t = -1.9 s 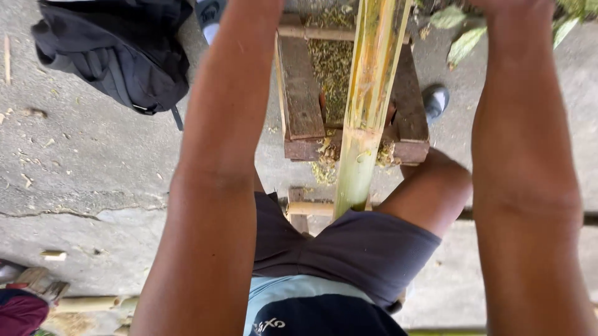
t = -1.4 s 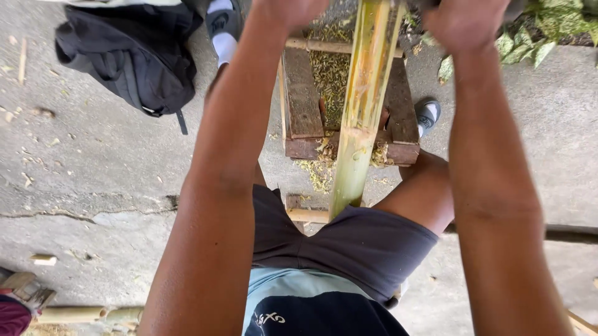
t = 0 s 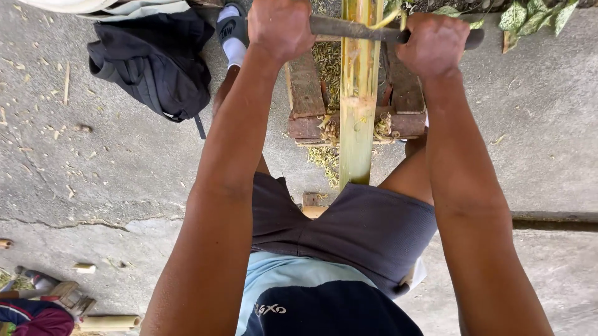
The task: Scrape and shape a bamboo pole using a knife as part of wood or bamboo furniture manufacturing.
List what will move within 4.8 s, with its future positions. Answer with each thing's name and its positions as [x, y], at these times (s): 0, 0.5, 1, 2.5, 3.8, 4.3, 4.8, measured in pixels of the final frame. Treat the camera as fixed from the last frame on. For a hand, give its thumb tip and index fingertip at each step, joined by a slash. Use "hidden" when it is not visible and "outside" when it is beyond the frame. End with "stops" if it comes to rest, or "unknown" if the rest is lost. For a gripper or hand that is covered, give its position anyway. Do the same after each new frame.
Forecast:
long dark-bladed knife: [364, 32] hidden hidden [351, 98] [346, 108] [344, 107] [340, 125]
left hand: [312, 29]/[300, 17] [306, 21]/[298, 19] [308, 16]/[299, 17] [304, 105]/[297, 100] [299, 113]/[290, 104] [297, 112]/[288, 105] [301, 126]/[286, 114]

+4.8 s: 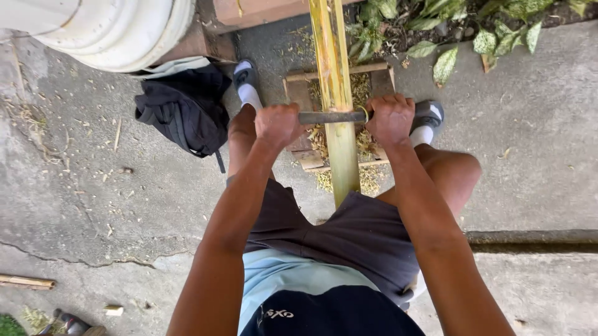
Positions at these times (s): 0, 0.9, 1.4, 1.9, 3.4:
long dark-bladed knife: [338, 117] [343, 87] [341, 36] hidden [338, 77]
left hand: [304, 122]/[290, 113] [295, 88]/[291, 85] [291, 36]/[285, 32] [290, 22]/[285, 23] [290, 77]/[287, 71]
right hand: [374, 103]/[371, 106] [377, 78]/[379, 81] [385, 27]/[385, 38] [377, 14]/[383, 18] [373, 66]/[373, 72]

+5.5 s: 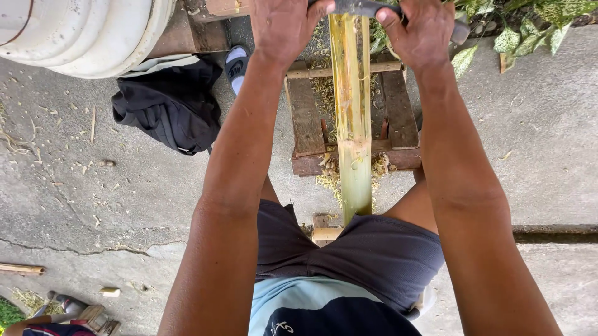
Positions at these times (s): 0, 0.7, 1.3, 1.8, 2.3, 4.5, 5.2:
long dark-bladed knife: [360, 7] [362, 94] [354, 26] [358, 17] [362, 8] outside [372, 104]
left hand: [333, 2]/[316, 2] [340, 99]/[317, 87] [327, 26]/[297, 21] unknown
right hand: [386, 13]/[409, 31] [378, 100]/[402, 107] [375, 27]/[396, 41] outside/[393, 8] [391, 17]/[406, 36] outside [392, 99]/[426, 110]

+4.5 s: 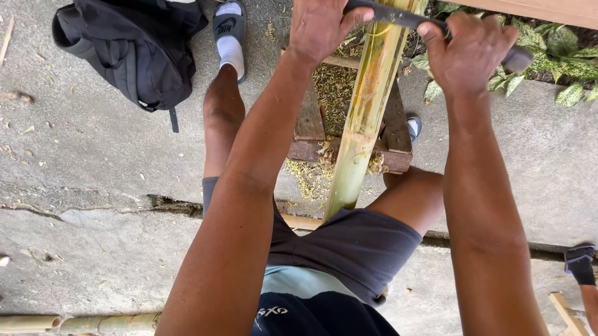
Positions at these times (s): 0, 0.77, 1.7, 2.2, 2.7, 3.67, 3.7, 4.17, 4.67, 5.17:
long dark-bladed knife: [397, 16] [372, 135] hidden hidden [378, 48] [370, 57] [371, 40] [374, 24] [377, 6] [358, 111]
left hand: [371, 25]/[350, 9] [348, 138]/[326, 124] unknown
right hand: [428, 32]/[451, 47] [389, 135]/[413, 152] outside unknown

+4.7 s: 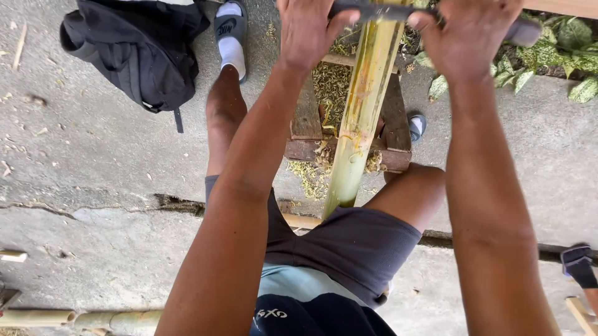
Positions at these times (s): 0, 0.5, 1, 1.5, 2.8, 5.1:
long dark-bladed knife: [392, 12] [370, 122] outside [406, 5] outside hidden
right hand: [430, 12]/[450, 21] [385, 125]/[408, 133] [421, 18]/[449, 33] [437, 16]/[451, 20] [449, 6]/[469, 15] unknown

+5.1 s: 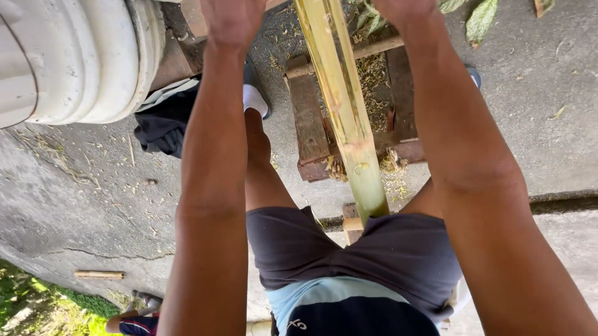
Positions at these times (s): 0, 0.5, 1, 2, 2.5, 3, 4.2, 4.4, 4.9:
long dark-bladed knife: hidden hidden [345, 36] [332, 83] [334, 55] [336, 25] [335, 99] [325, 77] [326, 95]

